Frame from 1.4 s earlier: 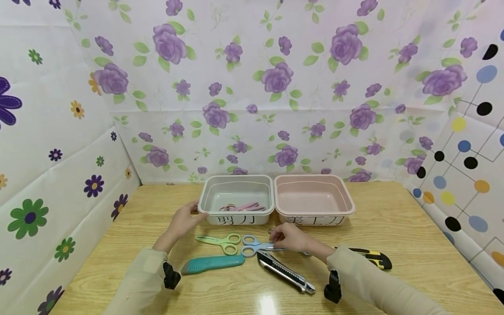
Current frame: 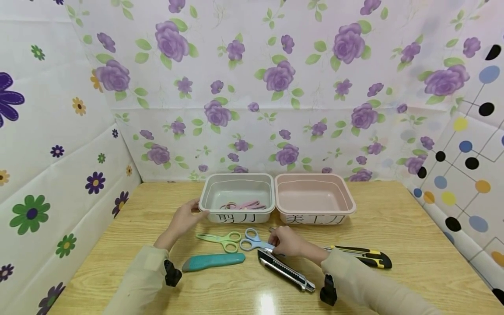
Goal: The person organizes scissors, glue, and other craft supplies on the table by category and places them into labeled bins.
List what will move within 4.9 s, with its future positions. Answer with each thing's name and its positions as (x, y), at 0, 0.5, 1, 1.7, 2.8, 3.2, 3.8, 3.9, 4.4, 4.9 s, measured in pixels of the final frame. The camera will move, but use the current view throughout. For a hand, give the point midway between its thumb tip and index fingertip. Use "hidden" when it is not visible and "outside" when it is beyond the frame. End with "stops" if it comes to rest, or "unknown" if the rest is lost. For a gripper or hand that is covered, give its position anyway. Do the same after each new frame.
light blue scissors: (259, 244) (258, 243) (259, 241) (256, 225) (245, 202) (243, 196) (240, 197) stops
right hand: (269, 246) (268, 243) (269, 239) (266, 226) (256, 201) (253, 197) (250, 197) stops

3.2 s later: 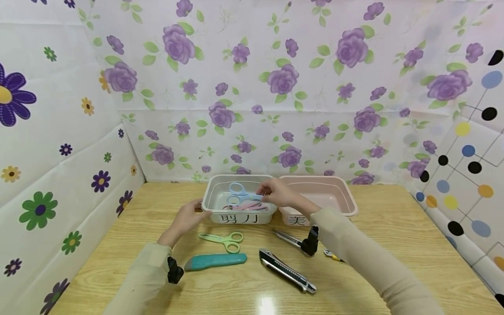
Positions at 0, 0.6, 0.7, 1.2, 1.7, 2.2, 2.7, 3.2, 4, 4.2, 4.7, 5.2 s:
right hand: (256, 197) (253, 198) (252, 199) (252, 199) (253, 200) (251, 201) (250, 198) (254, 202) (248, 216) (246, 222) (239, 231) (238, 234)

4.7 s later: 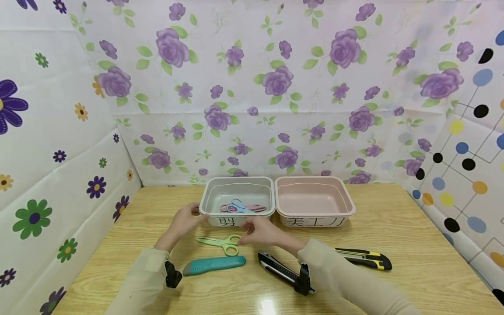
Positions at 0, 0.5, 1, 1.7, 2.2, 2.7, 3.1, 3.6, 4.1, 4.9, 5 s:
light green scissors: (221, 242) (221, 242) (221, 242) (222, 244) (224, 246) (229, 248) (233, 246) (238, 246) (243, 241) (253, 223) (254, 221)
right hand: (237, 233) (236, 236) (233, 238) (236, 241) (233, 241) (238, 240) (241, 237) (244, 235) (250, 231) (258, 212) (258, 210)

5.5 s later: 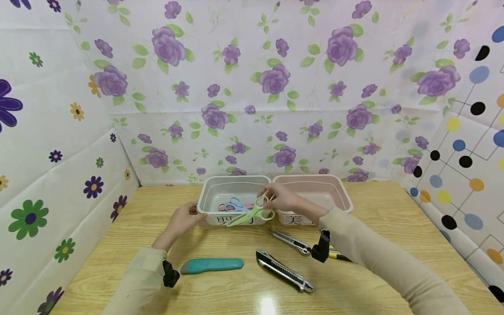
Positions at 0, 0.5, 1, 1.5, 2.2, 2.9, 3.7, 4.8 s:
light green scissors: (253, 214) (253, 208) (253, 201) (255, 199) (248, 201) (245, 204) stops
right hand: (257, 202) (258, 196) (259, 190) (261, 189) (252, 192) (247, 196) (253, 188) (284, 209)

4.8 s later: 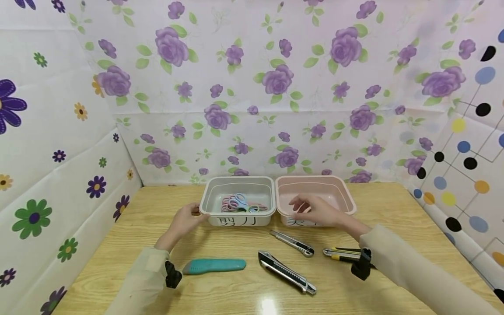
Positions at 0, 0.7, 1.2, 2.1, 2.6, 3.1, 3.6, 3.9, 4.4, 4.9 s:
pair of yellow and black utility knives: (350, 255) (350, 255) (350, 255) (356, 255) (353, 253) (348, 244) (342, 228) (336, 220) (329, 208) (322, 197)
right hand: (287, 210) (322, 233) (345, 239) (352, 254) (350, 252) (347, 242) (340, 226) (336, 220) (330, 207) (324, 198)

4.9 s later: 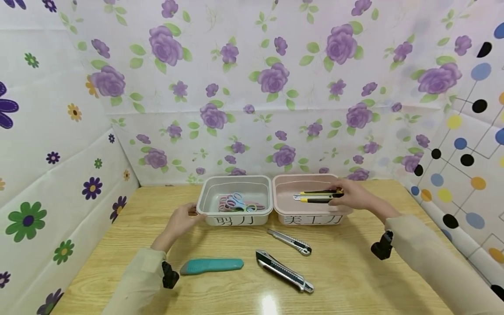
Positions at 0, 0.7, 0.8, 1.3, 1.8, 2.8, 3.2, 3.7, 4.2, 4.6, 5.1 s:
pair of yellow and black utility knives: (319, 196) (312, 195) (311, 195) (309, 199) (307, 201) (315, 205) stops
right hand: (321, 196) (312, 195) (312, 195) (310, 198) (309, 199) (308, 196) (308, 198) (303, 206) (298, 228) (296, 236) (291, 241)

